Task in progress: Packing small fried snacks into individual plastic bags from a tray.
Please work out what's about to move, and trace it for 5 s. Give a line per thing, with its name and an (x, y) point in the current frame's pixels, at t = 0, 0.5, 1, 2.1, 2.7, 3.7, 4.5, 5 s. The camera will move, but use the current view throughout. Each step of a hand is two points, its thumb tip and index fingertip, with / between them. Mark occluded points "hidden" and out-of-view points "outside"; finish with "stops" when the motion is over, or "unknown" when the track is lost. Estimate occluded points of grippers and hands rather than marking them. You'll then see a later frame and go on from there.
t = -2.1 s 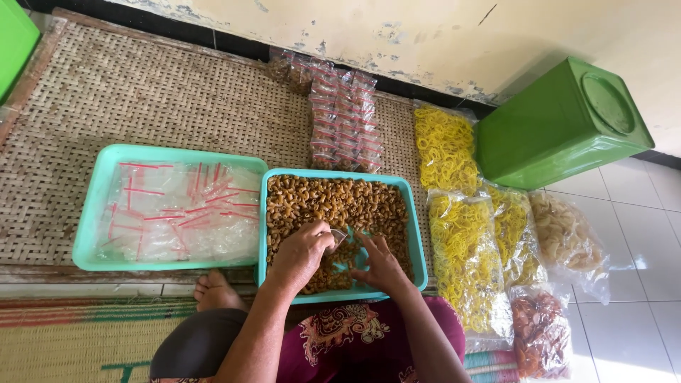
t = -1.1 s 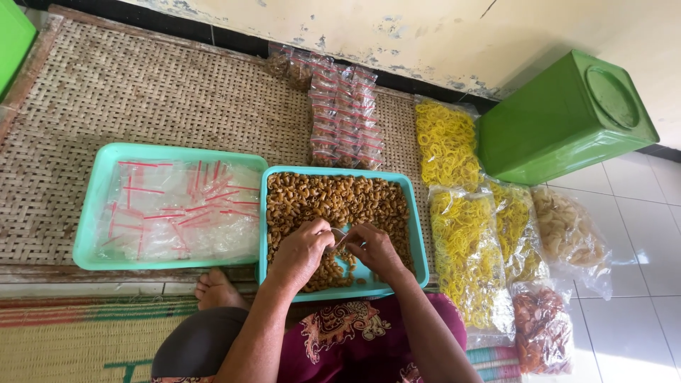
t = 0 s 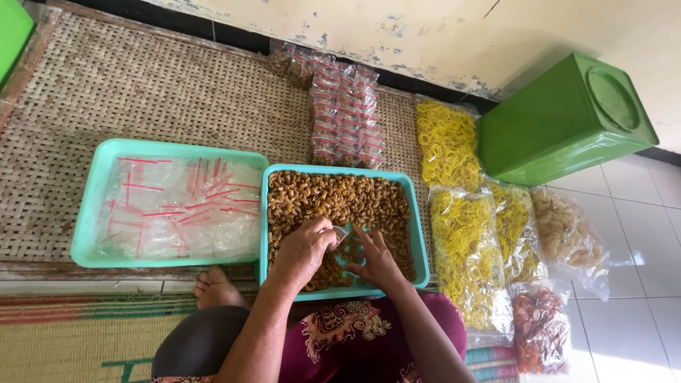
left hand: (324, 241)/(324, 249) (325, 242)/(325, 249) (322, 241)/(325, 250) (325, 242)/(325, 249) (326, 244)/(326, 249) (334, 241)/(333, 239) (334, 231)/(340, 211) (335, 229)/(333, 215)
right hand: (344, 269)/(355, 226) (334, 246)/(334, 220) (351, 234)/(352, 228) (334, 251)/(338, 218) (353, 236)/(351, 225) (340, 242)/(345, 237) (338, 235)/(342, 223) (339, 237)/(342, 232)

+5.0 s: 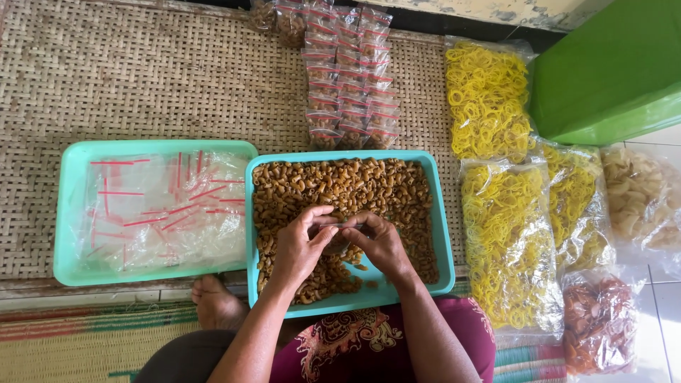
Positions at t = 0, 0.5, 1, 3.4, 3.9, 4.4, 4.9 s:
small clear zip bag of fried snacks: (336, 236) (337, 237) (336, 237) (270, 2) (285, 1) stops
left hand: (334, 227)/(331, 210) (338, 232)/(336, 230) (330, 226)/(336, 226) unknown
right hand: (342, 234)/(345, 226) (340, 232)/(341, 227) (348, 226)/(345, 227) outside (306, 72)/(298, 69) (414, 221)/(408, 214) (403, 210)/(401, 202)

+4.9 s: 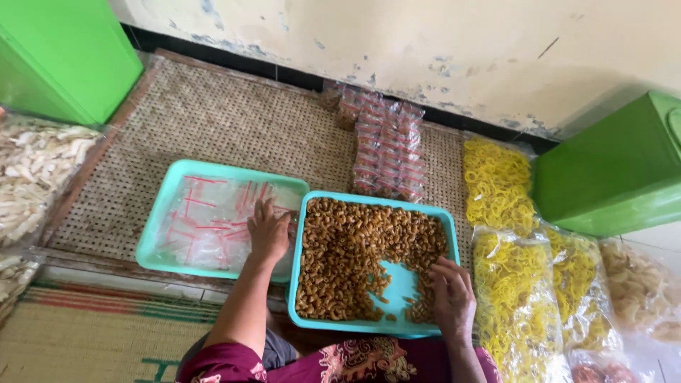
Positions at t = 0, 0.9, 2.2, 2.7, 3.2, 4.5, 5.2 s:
small clear zip bag with red seal: hidden (330, 230) (398, 259) (411, 268) (401, 272) (393, 286) (389, 272)
left hand: (281, 231)/(288, 218) (317, 215)/(318, 210) (385, 247)/(386, 243) (405, 265)/(392, 243) (392, 271)/(389, 269) (382, 276)/(393, 272) (378, 271)/(381, 279)
right hand: (435, 277)/(434, 269) (411, 284)/(409, 275) (416, 274)/(415, 274) (425, 272)/(421, 273) (416, 281)/(422, 263) (404, 287)/(406, 286) (404, 294)/(413, 266)

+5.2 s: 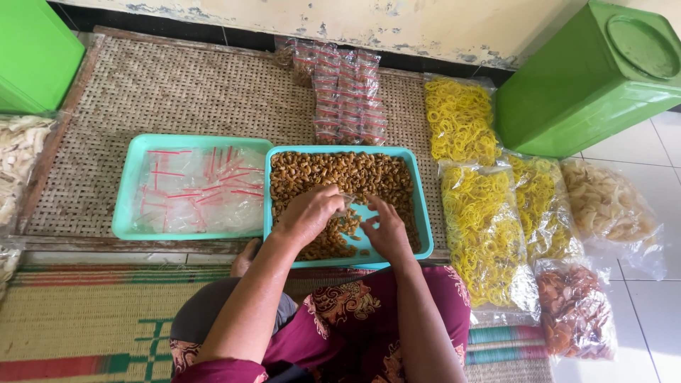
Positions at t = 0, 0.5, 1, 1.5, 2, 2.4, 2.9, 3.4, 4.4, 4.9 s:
right hand: (363, 226)/(368, 199) (330, 253)/(342, 223) (340, 247)/(340, 243) (344, 202)/(339, 195) (338, 252)/(351, 227) (310, 255)/(322, 238) (351, 227)/(349, 220) (339, 207)/(339, 199) (342, 251)/(343, 241) (350, 242)/(349, 236)

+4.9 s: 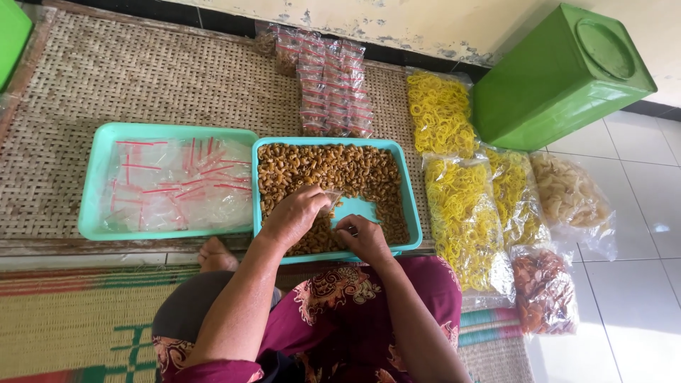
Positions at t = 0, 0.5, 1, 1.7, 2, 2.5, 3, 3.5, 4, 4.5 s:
small clear zip bag with red seal: (331, 201) (331, 199) (327, 194) (336, 193) (336, 191) stops
left hand: (319, 207)/(319, 209) (319, 202)/(327, 207) (316, 198)/(323, 202) (319, 200)/(326, 200) (322, 200)/(329, 197) stops
right hand: (341, 234)/(339, 229) (341, 195)/(339, 191) (344, 184)/(342, 175) (358, 196)/(372, 166) (350, 190)/(352, 166) (348, 179)/(349, 171) (366, 203)/(377, 172) (344, 195)/(348, 166) (346, 180)/(349, 172) (357, 210)/(367, 176)

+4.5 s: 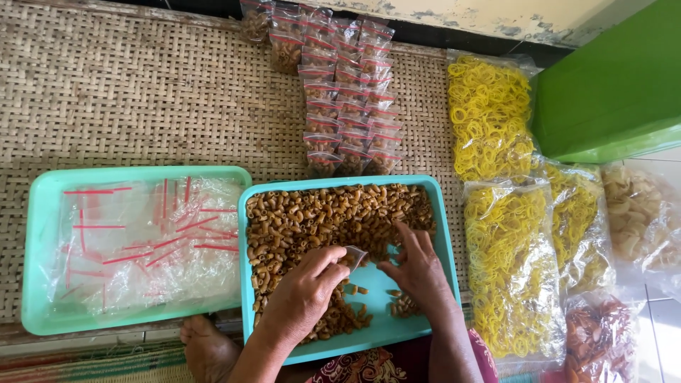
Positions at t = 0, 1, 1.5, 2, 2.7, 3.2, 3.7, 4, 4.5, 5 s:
small clear zip bag with red seal: (352, 259) (348, 260) (352, 260) (350, 261) (346, 271) (350, 260) (348, 265) (346, 266) (350, 264) (354, 257)
right hand: (381, 266)/(396, 221) (360, 258)/(362, 251) (363, 267)/(375, 224) (366, 255)/(367, 236) (361, 282)/(363, 268) (371, 286)/(386, 242) (361, 268)/(362, 250) (372, 263)/(372, 258) (370, 270)/(375, 244) (351, 273)/(363, 258)

